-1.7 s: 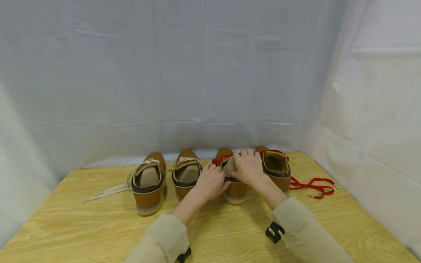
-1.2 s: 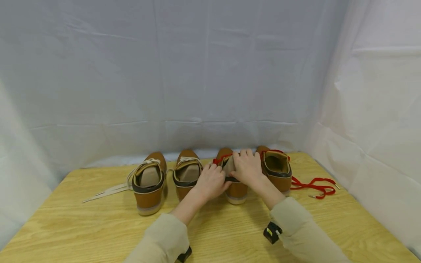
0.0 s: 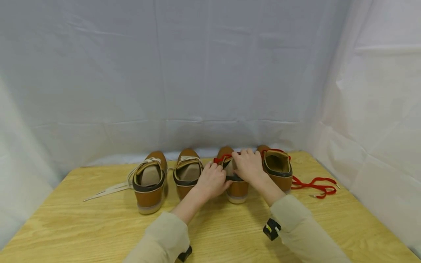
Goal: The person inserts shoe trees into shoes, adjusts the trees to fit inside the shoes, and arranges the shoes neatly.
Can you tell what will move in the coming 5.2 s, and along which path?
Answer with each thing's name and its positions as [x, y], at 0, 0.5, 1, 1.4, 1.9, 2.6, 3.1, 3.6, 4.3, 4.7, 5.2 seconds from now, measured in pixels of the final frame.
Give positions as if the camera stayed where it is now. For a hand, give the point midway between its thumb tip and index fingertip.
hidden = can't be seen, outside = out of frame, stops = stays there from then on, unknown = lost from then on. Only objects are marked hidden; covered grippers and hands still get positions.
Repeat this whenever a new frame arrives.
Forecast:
right hand: [227, 164] [228, 164] [228, 164] [228, 164] [228, 164] [228, 164] [228, 163] [229, 164] [228, 163] [229, 163] [236, 162]

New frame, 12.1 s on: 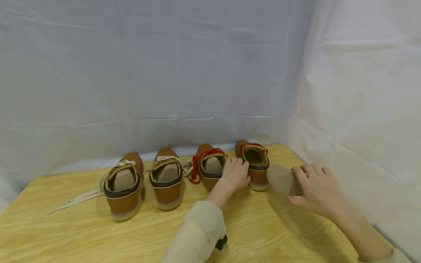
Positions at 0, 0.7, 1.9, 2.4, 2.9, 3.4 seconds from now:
beige insole-shaped shoe insert: [283, 180] [278, 161] [259, 157] [256, 155] stops
right hand: [283, 181] [278, 160] [258, 153] [255, 153] stops

